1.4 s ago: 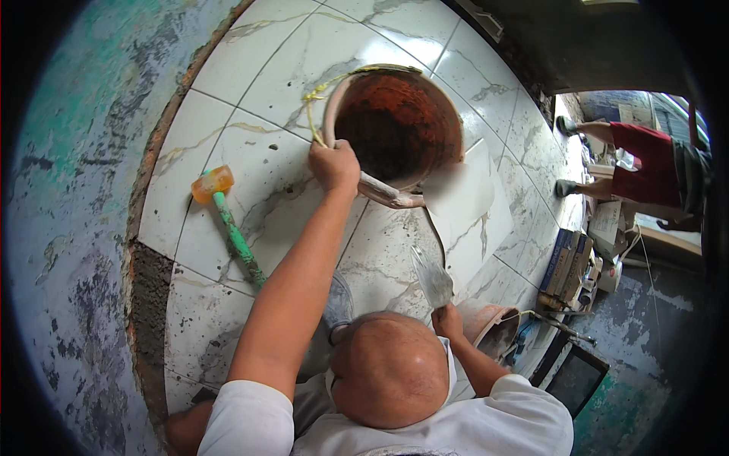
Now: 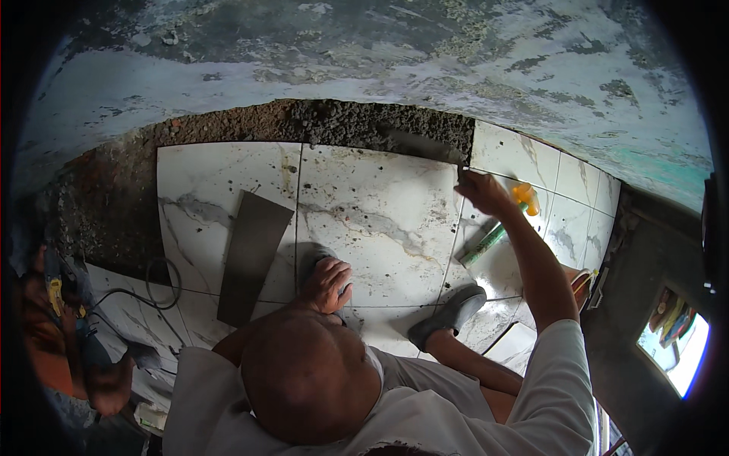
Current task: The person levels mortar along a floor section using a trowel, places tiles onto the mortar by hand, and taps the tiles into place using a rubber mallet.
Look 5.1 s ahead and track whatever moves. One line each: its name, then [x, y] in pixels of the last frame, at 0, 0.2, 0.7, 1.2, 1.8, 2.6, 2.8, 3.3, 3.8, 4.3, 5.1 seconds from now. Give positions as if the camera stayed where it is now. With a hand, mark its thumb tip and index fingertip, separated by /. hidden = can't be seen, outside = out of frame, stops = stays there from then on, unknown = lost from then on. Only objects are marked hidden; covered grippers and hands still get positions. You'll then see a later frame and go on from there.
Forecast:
pointed trowel with wooden handle: [442, 153] [392, 167] [355, 169] [306, 168] [340, 169] [393, 168] [393, 174] [450, 176] [358, 150] [407, 167] [375, 153]
right hand: [456, 189]/[464, 185] [411, 203]/[419, 196] [362, 188]/[346, 198] [311, 186]/[294, 196] [342, 192]/[337, 202] [388, 188]/[385, 202] [383, 194]/[382, 207] [437, 195]/[433, 209] [362, 187]/[371, 188] [402, 183]/[398, 199] [389, 183]/[396, 174]

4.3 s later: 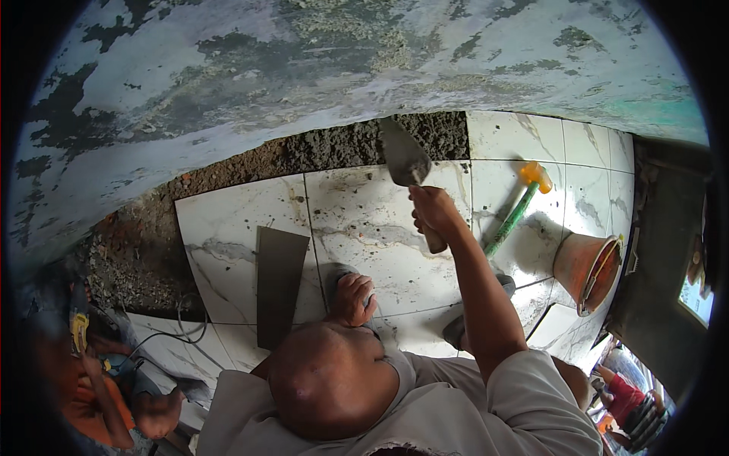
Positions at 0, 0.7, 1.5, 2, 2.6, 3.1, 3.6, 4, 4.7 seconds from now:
pointed trowel with wooden handle: [410, 171] [373, 165] [479, 139] [491, 143] [463, 164] [489, 175] [478, 182] [415, 188] [409, 168]
left hand: [372, 296]/[372, 282] [374, 295]/[373, 282] [373, 297]/[372, 282] [372, 296]/[372, 283] [371, 297]/[371, 284] [370, 298]/[370, 283] [368, 298]/[367, 284] [372, 295]/[373, 280] [359, 294]/[357, 282]
right hand: [408, 188]/[408, 204] [392, 192]/[398, 181] [495, 144]/[505, 149] [505, 152]/[512, 155] [475, 192]/[479, 191] [490, 202]/[498, 203] [476, 204]/[477, 212] [415, 211]/[421, 216] [419, 188]/[423, 193]

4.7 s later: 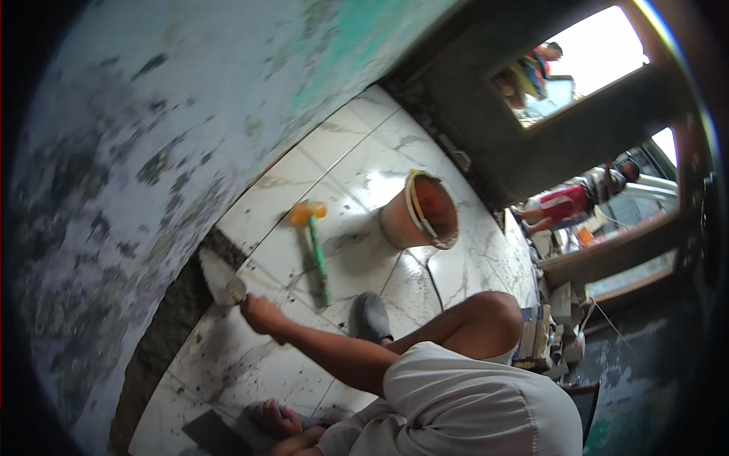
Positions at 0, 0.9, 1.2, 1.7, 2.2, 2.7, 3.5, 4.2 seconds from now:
pointed trowel with wooden handle: [230, 291] [213, 330] [199, 367] [197, 353] [201, 344] [214, 296] [249, 236] [204, 325]
right hand: [249, 299]/[257, 298] [228, 344]/[237, 339] [219, 375]/[223, 369] [222, 360]/[223, 352] [211, 333]/[225, 326] [241, 290]/[239, 276] [277, 229]/[272, 222] [226, 350]/[227, 335]

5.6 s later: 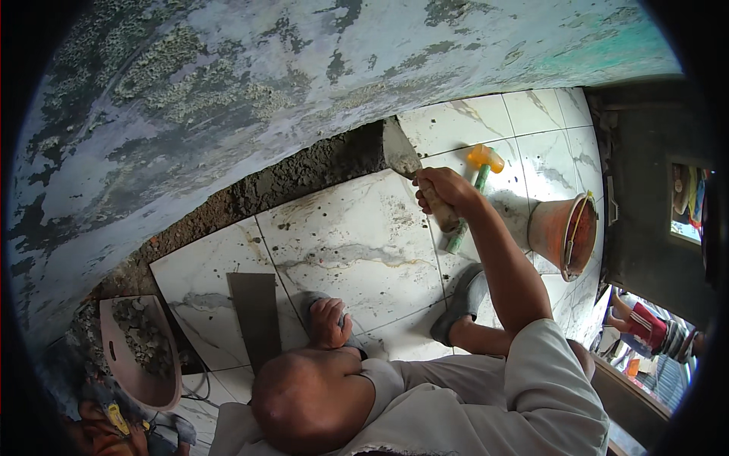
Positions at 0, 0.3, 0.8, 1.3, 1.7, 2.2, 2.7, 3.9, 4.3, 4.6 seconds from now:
pointed trowel with wooden handle: [408, 164] [408, 166] [410, 168] [412, 183] [327, 201] [320, 202] [264, 231] [281, 184] [353, 157] [396, 153]
right hand: [419, 172]/[416, 186] [422, 172]/[413, 184] [428, 178]/[418, 190] [422, 197]/[414, 207] [337, 220]/[334, 231] [327, 220]/[325, 232] [272, 249]/[276, 261] [292, 184]/[312, 189] [363, 155]/[381, 166] [411, 155]/[426, 166]

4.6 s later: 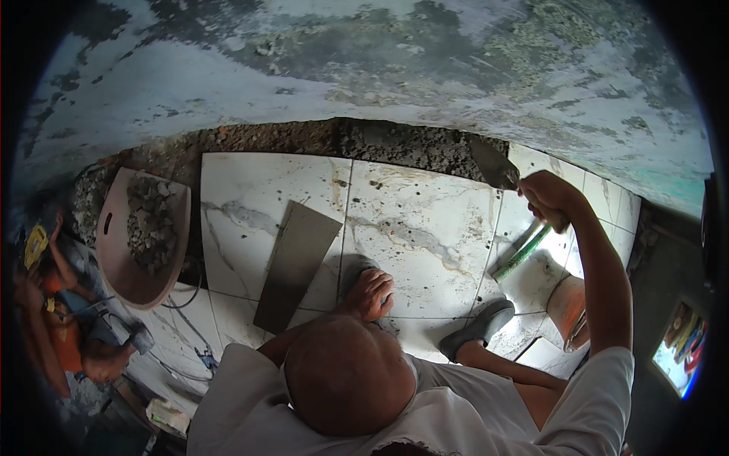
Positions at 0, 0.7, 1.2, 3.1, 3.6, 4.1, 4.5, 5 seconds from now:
pointed trowel with wooden handle: [505, 174] [481, 187] [408, 187] [299, 251] [481, 176] [476, 169] [397, 166] [342, 226]
left hand: [390, 296]/[393, 283] [302, 291]/[266, 259] [303, 296]/[270, 261] unknown
right hand: [517, 183]/[522, 197] [482, 207]/[481, 214] [419, 217]/[425, 217] [308, 275]/[313, 261] [461, 172]/[448, 171] [460, 160]/[448, 157] [378, 170]/[362, 173] [351, 264]/[359, 256]

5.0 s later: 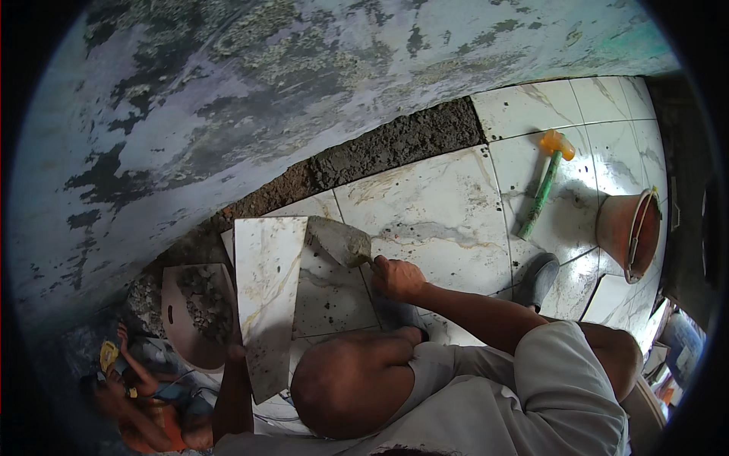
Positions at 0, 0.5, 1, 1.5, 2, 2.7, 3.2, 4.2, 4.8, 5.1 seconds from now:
pointed trowel with wooden handle: [351, 249] [342, 274] [335, 298] stops
narrow cut marble-pattern tile: hidden [339, 253] [403, 203] [402, 145] [405, 144] [408, 141] [414, 142] [406, 140] [390, 199] [318, 236]
orange rubber mallet with green handle: [543, 186] [543, 186] [543, 186] [543, 186] [543, 186] [543, 186] [545, 180] [578, 158] stops
right hand: [374, 277]/[381, 267] [408, 207]/[395, 204] [489, 160]/[482, 166] [468, 124]/[472, 119] [463, 136]/[474, 114] [504, 148]/[531, 138] [533, 186]/[536, 190] [477, 129]/[478, 130] [470, 185]/[473, 172] [459, 200]/[474, 198]

